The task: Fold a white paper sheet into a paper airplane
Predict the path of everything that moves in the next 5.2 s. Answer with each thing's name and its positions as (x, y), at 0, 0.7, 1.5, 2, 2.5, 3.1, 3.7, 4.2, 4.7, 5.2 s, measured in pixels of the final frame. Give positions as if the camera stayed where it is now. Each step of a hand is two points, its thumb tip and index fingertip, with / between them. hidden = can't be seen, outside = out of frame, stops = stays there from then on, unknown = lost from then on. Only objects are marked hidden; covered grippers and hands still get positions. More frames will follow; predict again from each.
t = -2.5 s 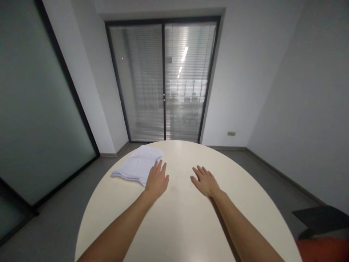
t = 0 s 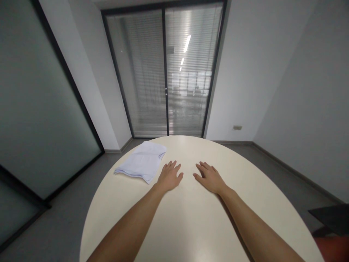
white paper sheet: (143, 161) (143, 161) (143, 161) (140, 159) (140, 159) (143, 155) (177, 161) (198, 180) (194, 178) (199, 187)
left hand: (182, 174)/(180, 165) (176, 165)/(176, 158) (158, 162)/(155, 155) (156, 163)/(154, 162) (150, 162)/(150, 162) (150, 155)/(151, 156) (184, 172)/(193, 169) (194, 181)/(193, 175) (189, 179)/(184, 167) (196, 186)/(189, 175)

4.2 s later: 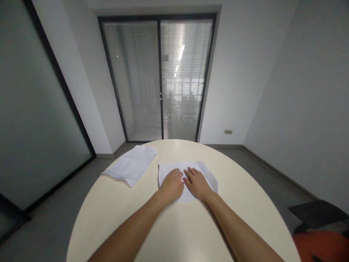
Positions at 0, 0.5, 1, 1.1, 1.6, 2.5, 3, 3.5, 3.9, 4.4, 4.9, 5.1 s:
white paper sheet: (186, 180) (184, 179) (187, 187) (187, 188) (191, 196) (188, 191) (189, 195) (183, 195) (185, 190) (180, 180) (180, 175) (181, 175)
left hand: (183, 183)/(183, 176) (179, 180)/(176, 169) (185, 187)/(179, 177) (186, 189)/(183, 181) (189, 196)/(192, 182) (183, 184)/(181, 175) (186, 190)/(186, 184) (176, 176)/(172, 167) (183, 182)/(181, 171) (177, 178)/(176, 171) (175, 177)/(176, 170) (177, 180)/(177, 171)
right hand: (185, 178)/(184, 170) (195, 174)/(199, 167) (187, 179)/(187, 171) (185, 180)/(186, 172) (191, 175)/(197, 166) (188, 176)/(191, 168) (188, 178)/(186, 169) (182, 179)/(183, 169) (185, 174)/(185, 168) (181, 179)/(182, 170) stops

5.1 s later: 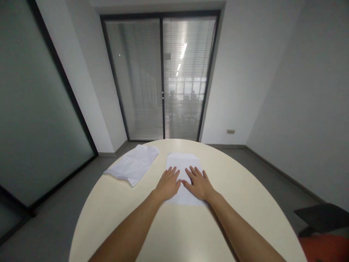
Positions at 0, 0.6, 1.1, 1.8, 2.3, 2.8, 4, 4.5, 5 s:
white paper sheet: (184, 176) (181, 177) (181, 175) (186, 181) (186, 184) (192, 194) (184, 162) (183, 171) (188, 185)
left hand: (180, 181)/(180, 171) (184, 189)/(181, 175) (183, 187)/(180, 172) (182, 182)/(181, 172) (182, 183)/(181, 172) (185, 190)/(185, 178) (157, 160)/(156, 152) (162, 159)/(176, 166) (185, 185)/(186, 182)
right hand: (183, 181)/(186, 169) (186, 179)/(188, 168) (188, 179)/(189, 169) (192, 177)/(190, 171) (193, 176)/(191, 174) (200, 174)/(202, 165) (204, 167)/(201, 165) (195, 180)/(192, 181) (201, 173)/(201, 173)

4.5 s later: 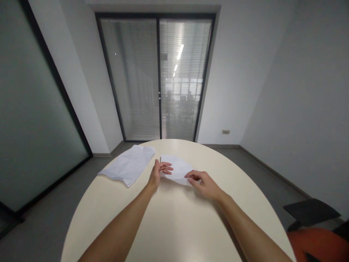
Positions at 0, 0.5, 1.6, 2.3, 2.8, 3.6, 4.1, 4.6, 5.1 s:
white paper sheet: (178, 170) (183, 184) (187, 184) (190, 199) (180, 176) (180, 173) stops
left hand: (156, 158)/(171, 166) (180, 184)/(180, 181) (188, 199)/(190, 180) (191, 212)/(195, 191) (178, 181)/(178, 177) (180, 189)/(180, 174) (177, 183)/(175, 171) (174, 180)/(170, 170) (174, 183)/(169, 172)
right hand: (188, 179)/(186, 179) (195, 172)/(195, 172) (194, 170)/(191, 168) (192, 177)/(190, 171) (187, 184)/(185, 175) (171, 185)/(173, 172) (178, 183)/(180, 173) (179, 185)/(181, 173) (178, 187)/(182, 172)

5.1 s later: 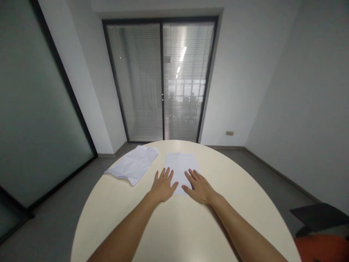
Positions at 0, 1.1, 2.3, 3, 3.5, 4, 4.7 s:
left hand: (178, 183)/(173, 171) (186, 197)/(184, 179) (179, 193)/(182, 187) (175, 182)/(178, 181) (172, 174)/(170, 182) (170, 171)/(169, 176) (168, 171)/(166, 177)
right hand: (182, 186)/(185, 172) (178, 184)/(177, 174) (185, 184)/(181, 178) (190, 185)/(187, 186) (196, 176)/(200, 184) (197, 174)/(197, 178) (200, 170)/(199, 175)

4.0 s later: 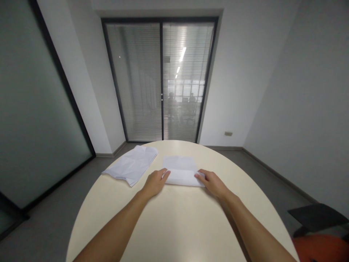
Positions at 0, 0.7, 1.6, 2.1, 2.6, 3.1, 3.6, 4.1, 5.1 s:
white paper sheet: (181, 172) (181, 174) (183, 174) (181, 170) (182, 172) (182, 173) (181, 172) (179, 176) (184, 186)
left hand: (169, 172)/(168, 177) (167, 171)/(165, 177) (164, 169)/(163, 172) (164, 168)/(162, 164) (164, 171)/(163, 163) (165, 171)/(163, 165) (166, 173)/(165, 167) (171, 180)/(173, 169) (181, 192)/(181, 178)
right hand: (196, 174)/(197, 179) (199, 171)/(198, 176) (199, 171)/(202, 178) (198, 169)/(200, 175) (198, 169)/(199, 167) (198, 170)/(199, 166) (198, 171)/(197, 171) (193, 173)/(192, 173) (181, 185)/(179, 175)

